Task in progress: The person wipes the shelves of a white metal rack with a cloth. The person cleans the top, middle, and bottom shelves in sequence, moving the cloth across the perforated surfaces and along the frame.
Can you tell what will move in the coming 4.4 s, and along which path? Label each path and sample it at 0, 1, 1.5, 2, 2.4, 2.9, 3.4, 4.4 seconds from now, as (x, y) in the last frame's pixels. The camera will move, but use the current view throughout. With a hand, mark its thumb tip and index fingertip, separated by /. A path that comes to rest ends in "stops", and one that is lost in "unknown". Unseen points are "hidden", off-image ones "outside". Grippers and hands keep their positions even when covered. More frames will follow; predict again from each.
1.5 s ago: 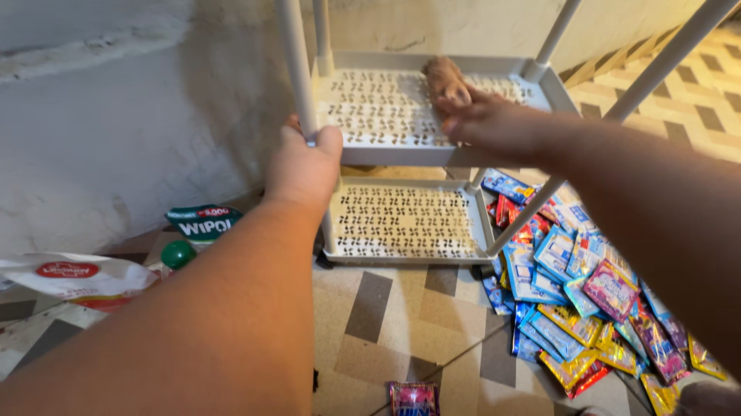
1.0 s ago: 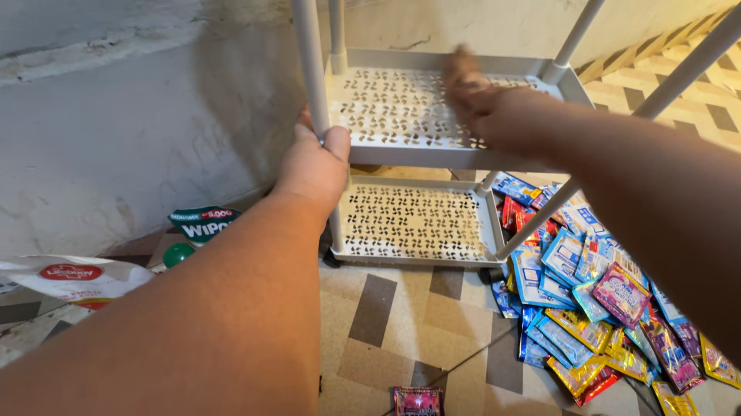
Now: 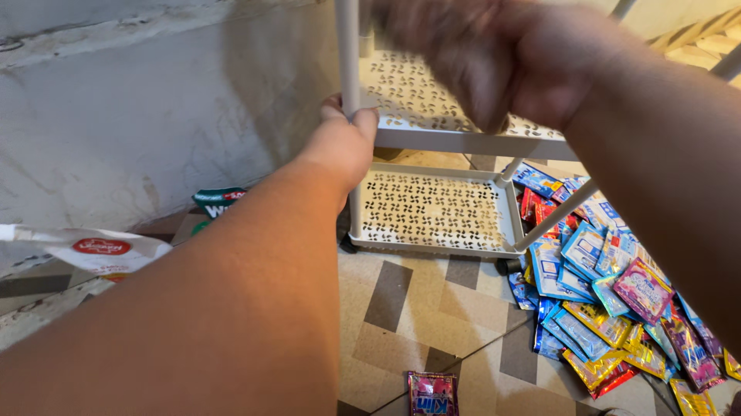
white tiered rack: (446, 110) (441, 158) (451, 141) (439, 138) (427, 147) (428, 144) (434, 142) (432, 153)
beige cleaning cloth: (452, 49) (476, 199) (469, 187) (394, 205) (467, 180) (378, 216) (454, 198) (425, 188)
left hand: (367, 111)/(343, 96) (369, 180)/(365, 176) (367, 185)/(360, 184) (365, 187)/(361, 186) (363, 190)/(363, 187) (363, 192)/(363, 188) (369, 192)/(366, 189) (368, 195)/(367, 192)
right hand: (465, 33)/(433, 31) (468, 217)/(473, 206) (464, 224)/(470, 195) (408, 228)/(409, 223) (467, 209)/(483, 185) (379, 222)/(374, 217) (438, 215)/(441, 209) (406, 223)/(403, 202)

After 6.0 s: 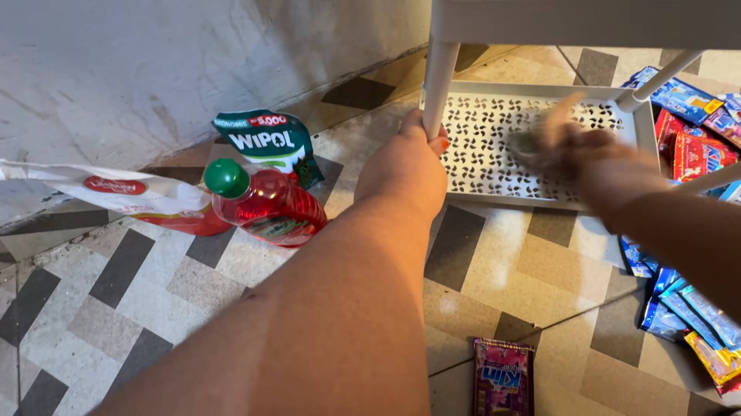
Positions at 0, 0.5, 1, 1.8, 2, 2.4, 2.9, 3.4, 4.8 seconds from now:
beige cleaning cloth: (546, 133) (465, 159) (511, 135) (460, 157) (543, 134) (465, 165) (560, 132) (590, 123) (476, 149)
right hand: (544, 171)/(553, 150) (470, 181)/(471, 173) (498, 185)/(488, 170) (464, 188)/(462, 175) (529, 181)/(529, 173) (449, 186)/(449, 176) (527, 171)/(546, 150) (546, 139)/(557, 139) (501, 188)/(488, 178)

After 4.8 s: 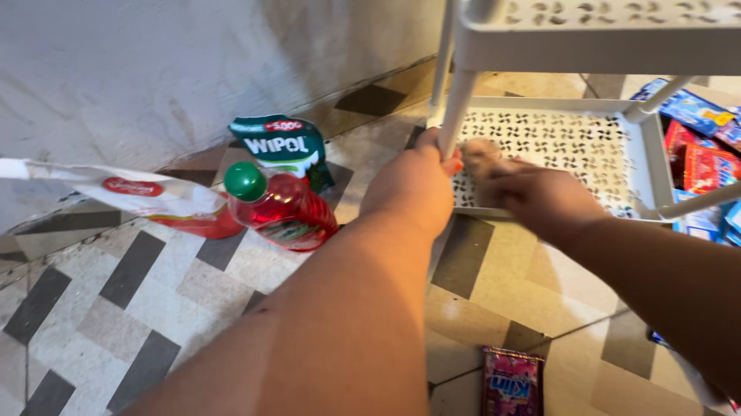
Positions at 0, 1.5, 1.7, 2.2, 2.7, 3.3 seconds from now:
beige cleaning cloth: (483, 162) (613, 144) (511, 147) (612, 140) (608, 139) (588, 134)
right hand: (508, 201)/(494, 190) (561, 160)/(571, 171) (496, 184)/(499, 175) (594, 174)/(598, 178) (614, 168)/(611, 158) (573, 166)/(575, 167)

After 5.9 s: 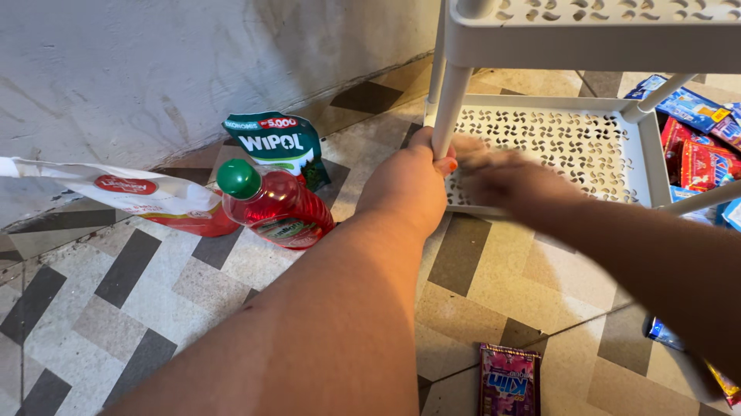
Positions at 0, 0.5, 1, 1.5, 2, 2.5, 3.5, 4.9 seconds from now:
white tiered rack: (556, 69) (551, 69) (610, 23) (615, 13) (560, 48) (570, 56) (571, 48) (579, 42)
beige cleaning cloth: (477, 159) (471, 157) (437, 113) (455, 101) (429, 186) (458, 127) (487, 177) (533, 179)
left hand: (450, 159)/(443, 155) (439, 162)/(430, 154) (413, 100)/(405, 100) (447, 102)/(453, 42) (461, 80)/(468, 64) (468, 79)/(465, 62) (435, 126)/(442, 110) (437, 125)/(447, 115)
right hand: (499, 170)/(486, 172) (488, 163)/(479, 149) (442, 92)/(441, 67) (425, 120)/(433, 105) (417, 187)/(424, 185) (419, 143)/(432, 134) (498, 210)/(501, 192) (532, 212)/(524, 199)

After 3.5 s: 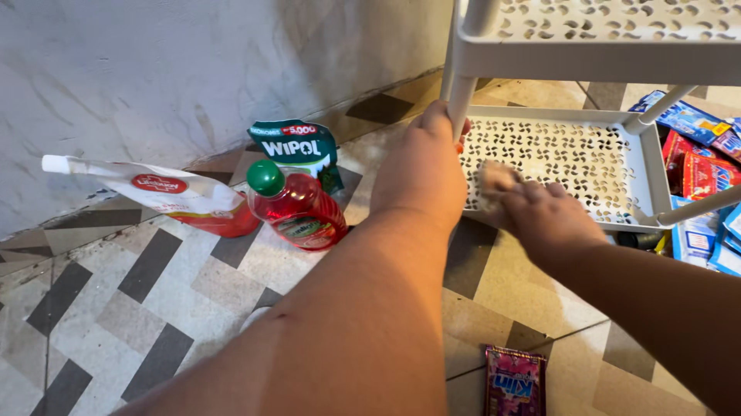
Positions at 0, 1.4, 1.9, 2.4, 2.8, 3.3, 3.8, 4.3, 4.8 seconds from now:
white tiered rack: (573, 72) (580, 66) (581, 69) (576, 72) (595, 52) outside (668, 1) (667, 3) outside
beige cleaning cloth: (496, 187) (539, 190) (560, 193) (507, 187) (578, 194) outside outside (652, 187) outside
left hand: (449, 140)/(456, 126) (451, 138)/(460, 129) (448, 146)/(456, 130) (445, 133)/(456, 128) (446, 146)/(451, 128) (482, 158)/(441, 144) (717, 69)/outside (674, 84)/(714, 27) (691, 72)/(699, 39)
right hand: (507, 219)/(509, 202) (539, 221)/(531, 209) (582, 227)/(573, 208) (514, 220)/(505, 194) (600, 228)/(594, 209) outside outside (644, 201)/(646, 207) outside

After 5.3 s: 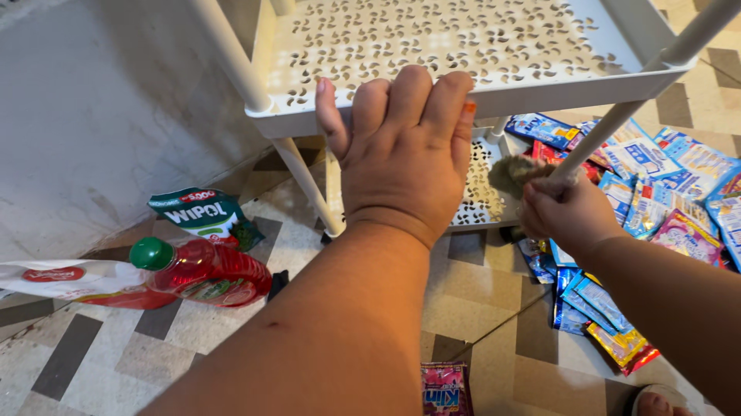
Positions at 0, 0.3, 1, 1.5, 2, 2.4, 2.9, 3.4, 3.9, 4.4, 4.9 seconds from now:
white tiered rack: (452, 55) (449, 51) (464, 68) (442, 71) (430, 93) (461, 100) (468, 80) (458, 98) (449, 99) (439, 76) (435, 72)
beige cleaning cloth: (523, 177) (578, 125) (534, 205) (523, 271) (589, 179) (551, 222) (536, 225) (502, 240) (466, 272) (442, 234) hidden
left hand: (469, 110)/(467, 89) (471, 109)/(468, 88) (429, 119)/(440, 104) (564, 232)/(503, 111) (466, 208)/(455, 187) (439, 206)/(437, 191) (404, 165)/(394, 150) (380, 183)/(372, 174) (358, 175)/(303, 106) (302, 107)/(273, 125) (420, 142)/(252, 136)
right hand: (529, 186)/(531, 192) (567, 143)/(577, 143) (532, 226)/(532, 222) (507, 279)/(521, 278) (588, 196)/(602, 170) (548, 228)/(546, 223) (523, 244)/(527, 249) (507, 245)/(513, 259) (476, 289)/(476, 281) (443, 246)/(457, 248) (431, 271)/(432, 258)

